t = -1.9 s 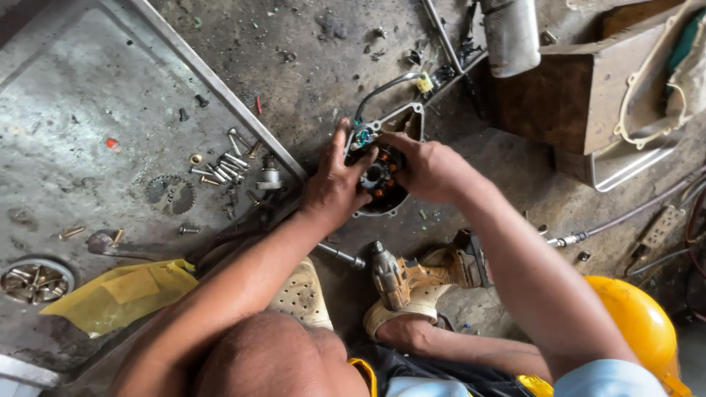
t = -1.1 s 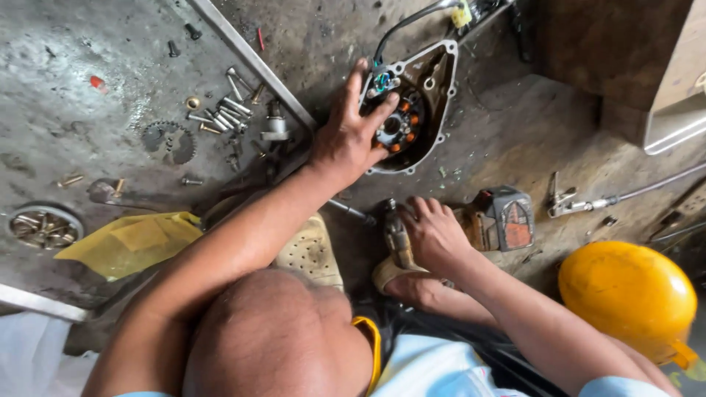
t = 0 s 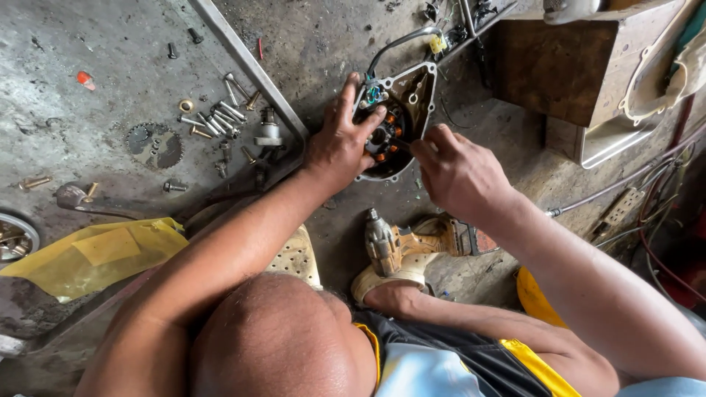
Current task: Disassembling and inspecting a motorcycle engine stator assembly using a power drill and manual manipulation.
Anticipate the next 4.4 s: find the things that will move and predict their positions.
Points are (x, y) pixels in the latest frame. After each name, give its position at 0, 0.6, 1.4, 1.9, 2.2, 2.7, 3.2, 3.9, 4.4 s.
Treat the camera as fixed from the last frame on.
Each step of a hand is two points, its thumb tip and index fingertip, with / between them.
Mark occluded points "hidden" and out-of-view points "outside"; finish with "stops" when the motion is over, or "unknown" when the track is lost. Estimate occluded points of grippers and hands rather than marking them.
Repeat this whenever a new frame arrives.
engine cover with copper stator coils: (394, 125) (395, 126) (395, 125) (393, 125) (393, 124) (394, 121) (395, 136) (399, 145) (398, 142)
left hand: (368, 157)/(385, 108) (368, 162)/(381, 113) (368, 158)/(382, 112) (368, 159)/(382, 112) (366, 158)/(380, 111) (374, 154)/(386, 112) (346, 171)/(385, 112) (358, 181)/(389, 123) (368, 178)/(390, 120)
right hand: (422, 156)/(414, 145) (423, 164)/(444, 159) (423, 171)/(423, 155) (421, 173)/(421, 140) (415, 161)/(426, 132) (421, 163)/(415, 156) (426, 143)/(429, 129) (422, 151)/(427, 148) (422, 153)/(418, 151)

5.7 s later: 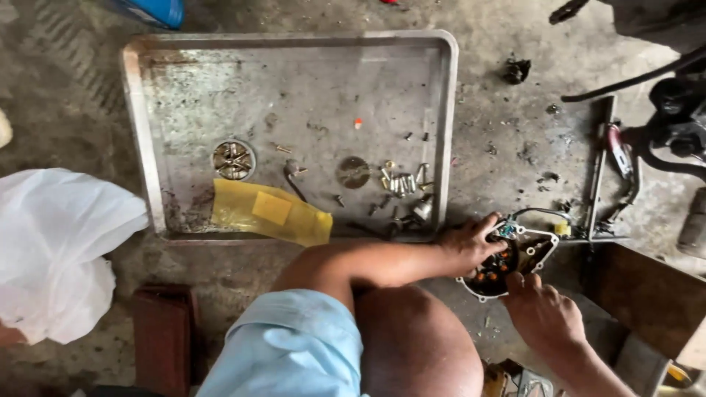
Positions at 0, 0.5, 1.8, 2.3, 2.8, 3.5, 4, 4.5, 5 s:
left hand: (465, 267)/(505, 247) (451, 254)/(506, 243) (467, 270)/(497, 248) (467, 271)/(498, 249) (466, 268)/(497, 248) (470, 268)/(507, 245) (469, 274)/(511, 247) (474, 273)/(514, 246) (473, 270)/(502, 247)
right hand: (497, 299)/(518, 289) (524, 291)/(520, 285) (511, 302)/(521, 274) (513, 293)/(519, 295) (511, 281)/(513, 278) (509, 291)/(500, 276) (505, 283)/(507, 281) (517, 285)/(516, 255) (510, 288)/(512, 265)

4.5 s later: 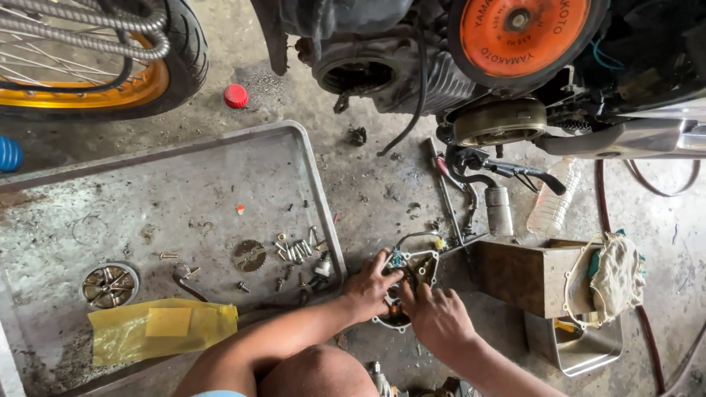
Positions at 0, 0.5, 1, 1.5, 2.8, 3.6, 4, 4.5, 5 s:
right hand: (415, 304)/(404, 279) (409, 310)/(402, 289) (410, 307)/(409, 292) (410, 307)/(409, 301) (407, 318)/(418, 285) (416, 309)/(408, 292) (401, 307)/(402, 283) (409, 306)/(403, 283) (419, 310)/(408, 281)

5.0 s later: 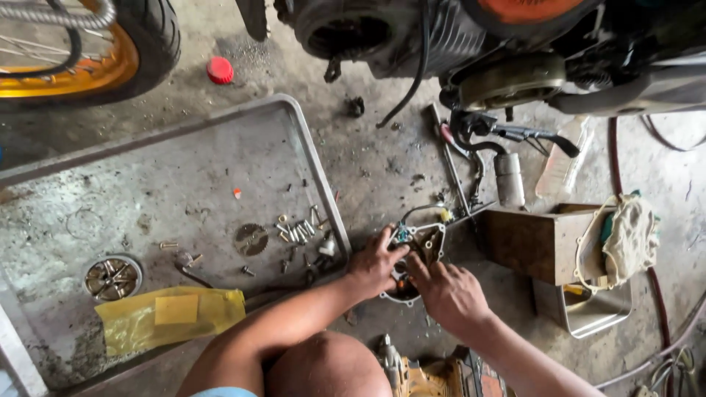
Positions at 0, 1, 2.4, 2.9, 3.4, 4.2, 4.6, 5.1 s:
left hand: (388, 279)/(407, 248) (386, 277)/(404, 248) (376, 273)/(408, 242) (379, 277)/(405, 244) (385, 273)/(402, 248) (386, 280)/(400, 248) (384, 282)/(386, 246) (362, 282)/(387, 239)
right hand: (424, 282)/(412, 254) (416, 283)/(416, 259) (411, 277)/(431, 267) (418, 278)/(421, 274) (409, 280)/(411, 249) (406, 280)/(412, 267) (454, 312)/(458, 298) (450, 302)/(454, 289)

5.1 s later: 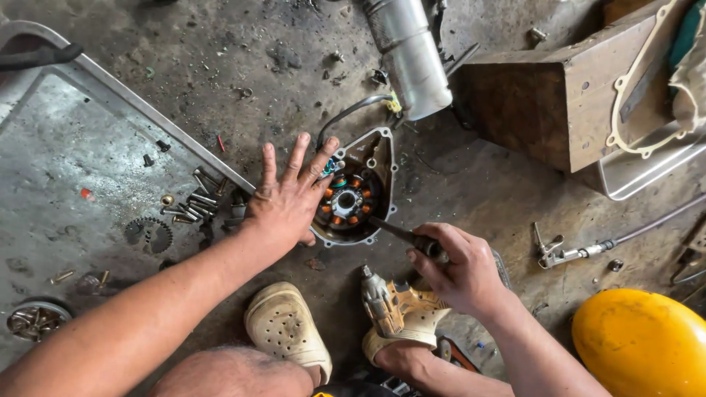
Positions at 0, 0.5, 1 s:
dark-handled screwdriver: (413, 239) (419, 224) (381, 234)
right hand: (411, 254)/(415, 235) (419, 237)/(423, 220) (378, 243)/(380, 230)

